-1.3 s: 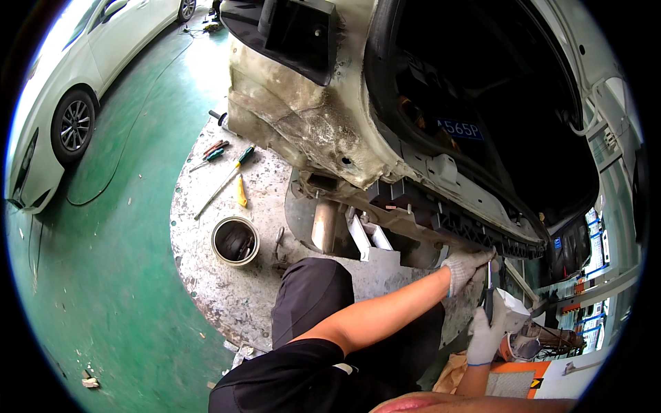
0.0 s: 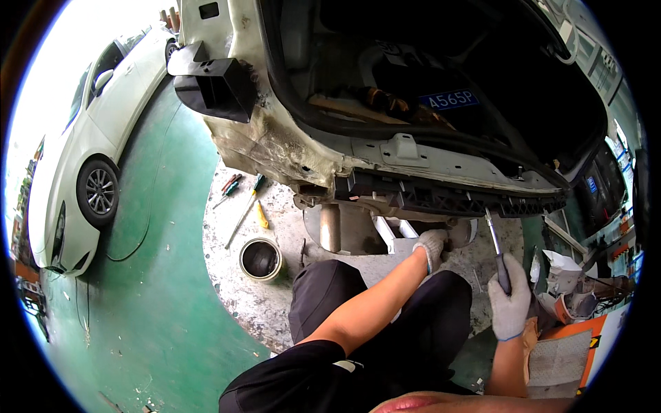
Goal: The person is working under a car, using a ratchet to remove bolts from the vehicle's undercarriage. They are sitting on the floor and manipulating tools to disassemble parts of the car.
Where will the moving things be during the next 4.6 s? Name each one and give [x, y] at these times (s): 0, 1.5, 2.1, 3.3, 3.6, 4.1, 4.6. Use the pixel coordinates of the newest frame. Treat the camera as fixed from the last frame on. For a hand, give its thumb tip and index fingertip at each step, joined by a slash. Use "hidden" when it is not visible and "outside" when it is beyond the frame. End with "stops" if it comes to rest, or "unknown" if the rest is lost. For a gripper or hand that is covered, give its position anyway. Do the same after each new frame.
ratchet with black-handled socket driver: [500, 258] [473, 275] [506, 277] [536, 244] [541, 253] [538, 256] [537, 258]
left hand: [447, 233]/[450, 235] [457, 222]/[467, 215] [506, 227]/[512, 226] [535, 235]/[534, 240] [544, 245]/[538, 251] stops
right hand: [497, 284]/[506, 259] [469, 302]/[475, 281] [506, 296]/[506, 279] [538, 261]/[537, 257] [549, 259]/[540, 257] [543, 278]/[535, 270] [539, 280]/[537, 271]

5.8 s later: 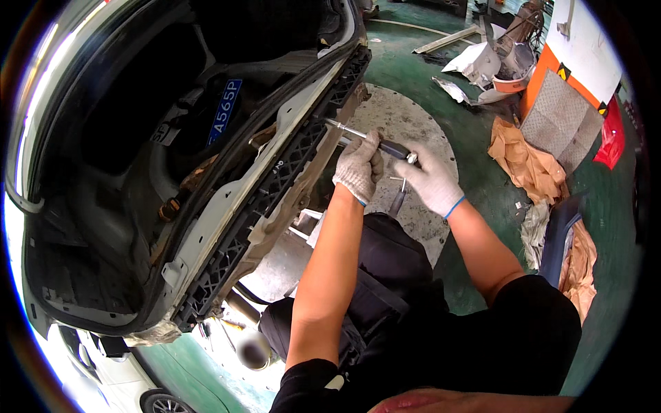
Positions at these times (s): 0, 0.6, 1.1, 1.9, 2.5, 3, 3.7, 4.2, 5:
ratchet with black-handled socket driver: [384, 146] [386, 143] [381, 146] [380, 146] [381, 143] [356, 131] [382, 127] [386, 124] [390, 109]
left hand: [371, 133]/[377, 145] [374, 130]/[377, 143] [368, 133]/[373, 145] [367, 133]/[373, 141] [365, 131]/[371, 144] [371, 135]/[375, 146] [380, 120]/[389, 135] [281, 150]/[277, 145] [206, 209]/[204, 203]
right hand: [400, 168]/[401, 152] [399, 153]/[395, 152] [391, 151]/[392, 143] [389, 150]/[391, 141] [389, 149]/[394, 139] [389, 146]/[384, 147] [406, 129]/[400, 126] [405, 136]/[399, 116] [410, 118]/[396, 101]

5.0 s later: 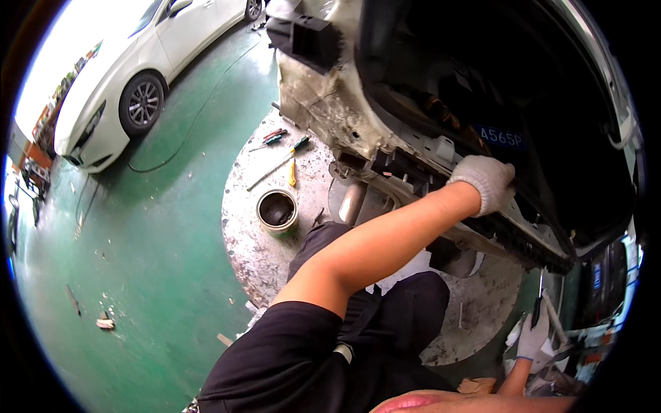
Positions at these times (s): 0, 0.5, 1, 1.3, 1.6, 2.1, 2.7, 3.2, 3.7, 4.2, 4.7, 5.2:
ratchet with black-handled socket driver: [538, 301] [545, 302] [545, 306] [534, 298] [532, 302] [420, 310] [391, 284] [382, 284] [378, 287] [383, 287] [382, 287] [387, 254]
left hand: [509, 191]/[501, 180] [515, 198]/[510, 186] [513, 199]/[510, 186] [512, 199]/[502, 181] [503, 157]/[501, 151] [373, 282]/[384, 276] [352, 236]/[360, 215] [339, 232]/[344, 225] [330, 228]/[342, 235] [328, 229]/[338, 240] [341, 239]/[354, 251] [388, 177]/[401, 186]
right hand: [533, 318]/[544, 304] [539, 317]/[550, 302] [537, 319]/[549, 304] [527, 318]/[535, 305] [523, 316]/[527, 307] [420, 331]/[424, 311] [395, 310]/[401, 285] [386, 309]/[390, 285] [386, 312]/[387, 288] [389, 312]/[387, 288] [397, 312]/[386, 290] [389, 273]/[375, 258]

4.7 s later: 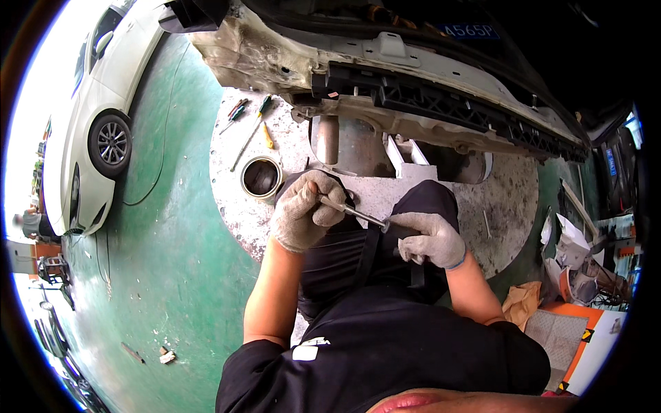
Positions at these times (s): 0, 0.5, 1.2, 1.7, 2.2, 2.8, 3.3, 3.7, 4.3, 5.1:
ratchet with black-handled socket driver: [378, 222] [370, 184] [328, 190] [335, 182] [343, 181] [319, 173] [313, 173] [308, 166] [308, 171] [313, 173]
left hand: [307, 186]/[328, 194] [338, 100]/[359, 105] [296, 213]/[296, 202] [340, 211]/[327, 202] [348, 201]/[334, 188] [317, 196]/[310, 186] [299, 194]/[302, 190] [297, 191]/[295, 175] [314, 187]/[300, 168] [315, 188]/[300, 171]
right hand: [407, 244]/[388, 223] [379, 205]/[360, 192] [332, 171]/[313, 182] [335, 159]/[317, 163] [333, 152]/[323, 169] [318, 154]/[312, 169] [312, 153]/[310, 169] [297, 149]/[305, 170] [295, 154]/[291, 162] [312, 156]/[312, 176]

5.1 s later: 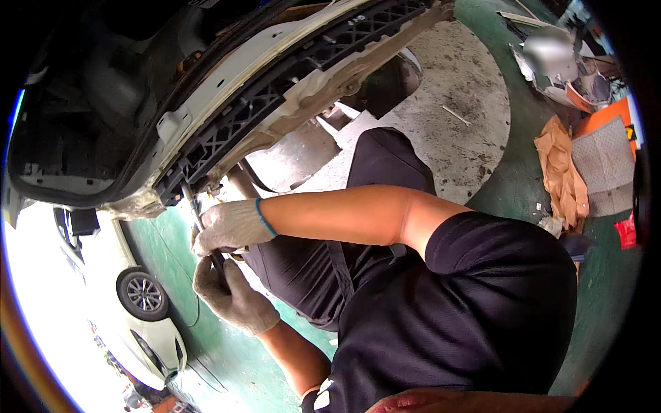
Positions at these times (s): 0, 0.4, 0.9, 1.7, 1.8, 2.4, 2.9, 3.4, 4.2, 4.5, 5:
ratchet with black-handled socket driver: [215, 256] [220, 253] [215, 252] [216, 243] [218, 240] [216, 242] [216, 244] [226, 233] [219, 237] [222, 236] [228, 224]
left hand: [222, 266]/[211, 258] [231, 263]/[216, 258] [219, 274]/[219, 260] [231, 259]/[218, 251] [230, 260]/[220, 252] [215, 264]/[238, 268] [214, 261]/[236, 259] [227, 258]/[236, 231] [219, 256]/[236, 243] [221, 256]/[232, 229] [231, 245]/[242, 220]
right hand: [198, 252]/[219, 255] [201, 250]/[203, 251] [202, 245]/[200, 250] [201, 233]/[213, 227] [191, 213]/[189, 214] [174, 166]/[170, 175] [132, 183]/[156, 188] [126, 188]/[157, 194] [174, 164]/[156, 125] [176, 172]/[153, 135] [178, 166]/[160, 125]

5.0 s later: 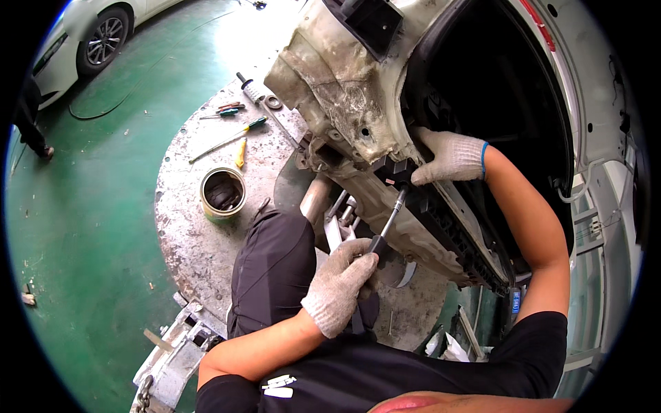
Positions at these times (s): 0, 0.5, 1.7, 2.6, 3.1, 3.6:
ratchet with black-handled socket driver: [379, 242] [377, 245] [363, 231] [360, 231] [344, 228] [331, 218]
left hand: [371, 254]/[376, 250] [365, 258]/[376, 250] [350, 243]/[352, 242] [351, 230]/[352, 230] [330, 231]/[339, 227] [335, 234]/[326, 206]
right hand: [414, 179]/[419, 138] [408, 186]/[418, 140] [392, 174]/[395, 137] [384, 175]/[389, 139] [375, 157]/[378, 144] [324, 215]/[326, 199]

